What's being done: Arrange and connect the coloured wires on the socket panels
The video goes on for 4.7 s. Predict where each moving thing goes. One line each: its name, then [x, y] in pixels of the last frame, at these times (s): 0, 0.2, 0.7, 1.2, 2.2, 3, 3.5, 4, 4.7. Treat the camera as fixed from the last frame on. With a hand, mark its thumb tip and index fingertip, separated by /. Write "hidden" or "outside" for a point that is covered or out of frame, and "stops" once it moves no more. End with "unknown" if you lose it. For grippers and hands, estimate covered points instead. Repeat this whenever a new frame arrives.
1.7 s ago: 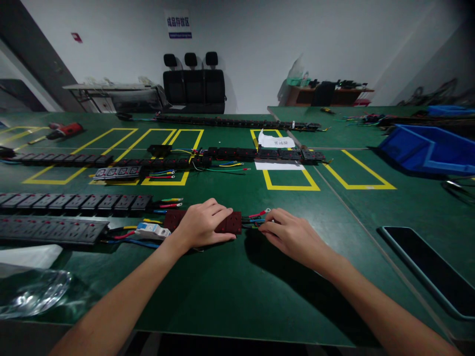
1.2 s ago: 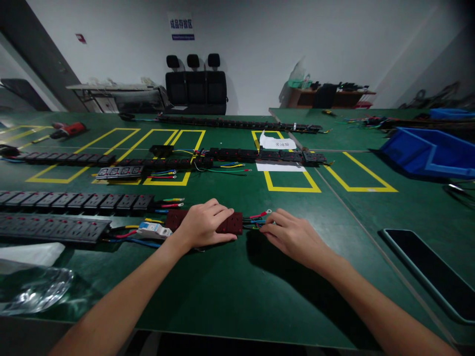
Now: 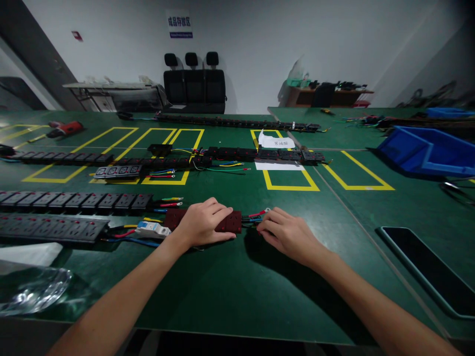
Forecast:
right hand: [262, 230]/[259, 232] [263, 231]/[259, 232] [264, 230]/[260, 231] [267, 218]/[266, 221] [267, 217]/[270, 222] [267, 220]/[269, 225] stops

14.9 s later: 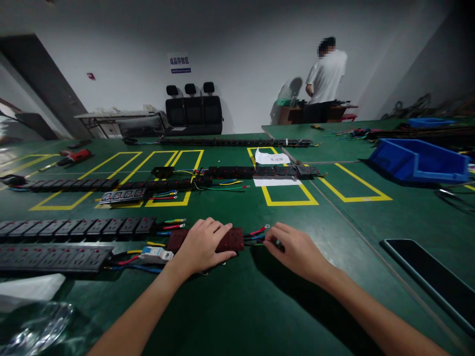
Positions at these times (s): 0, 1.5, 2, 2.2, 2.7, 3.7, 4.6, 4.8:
left hand: [235, 254]/[232, 226] [228, 248]/[231, 222] [227, 247]/[229, 222] [228, 248]/[229, 222] stops
right hand: [269, 239]/[270, 243] [268, 238]/[270, 241] [272, 231]/[275, 232] [273, 233]/[273, 234] [277, 233]/[270, 228] [274, 236]/[264, 220] [274, 234]/[264, 224] [272, 233]/[265, 230]

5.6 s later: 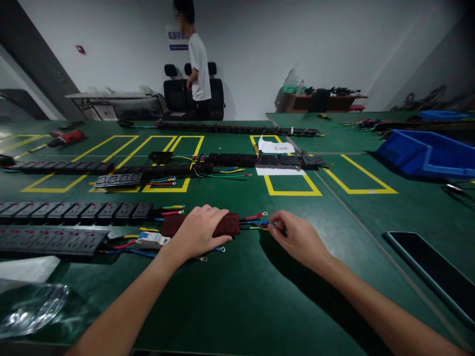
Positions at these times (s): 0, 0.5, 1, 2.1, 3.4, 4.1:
right hand: [271, 225]/[272, 226] [274, 220]/[271, 220] [277, 224]/[270, 225] [276, 220]/[265, 215] [274, 228]/[268, 221] [275, 224]/[270, 221]

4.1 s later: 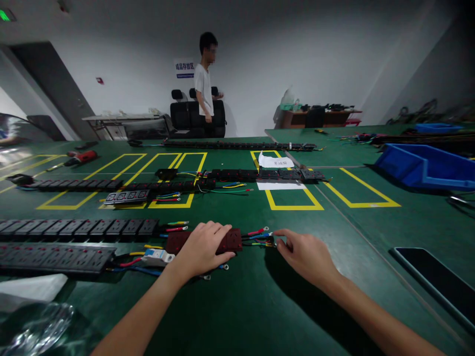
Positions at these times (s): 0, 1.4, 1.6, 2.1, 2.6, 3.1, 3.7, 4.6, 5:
left hand: [233, 255]/[232, 228] [234, 253]/[233, 228] [234, 253]/[233, 228] [232, 251]/[231, 226] [232, 248]/[234, 220] [236, 249]/[232, 221] [232, 243]/[232, 217] [231, 247]/[236, 220] [232, 247]/[236, 219]
right hand: [279, 240]/[274, 237] [279, 241]/[273, 241] [279, 240]/[275, 243] [283, 240]/[273, 237] [298, 232]/[285, 232] [292, 233]/[277, 225] [289, 225]/[282, 224] [284, 228]/[281, 233] [284, 228]/[282, 235]

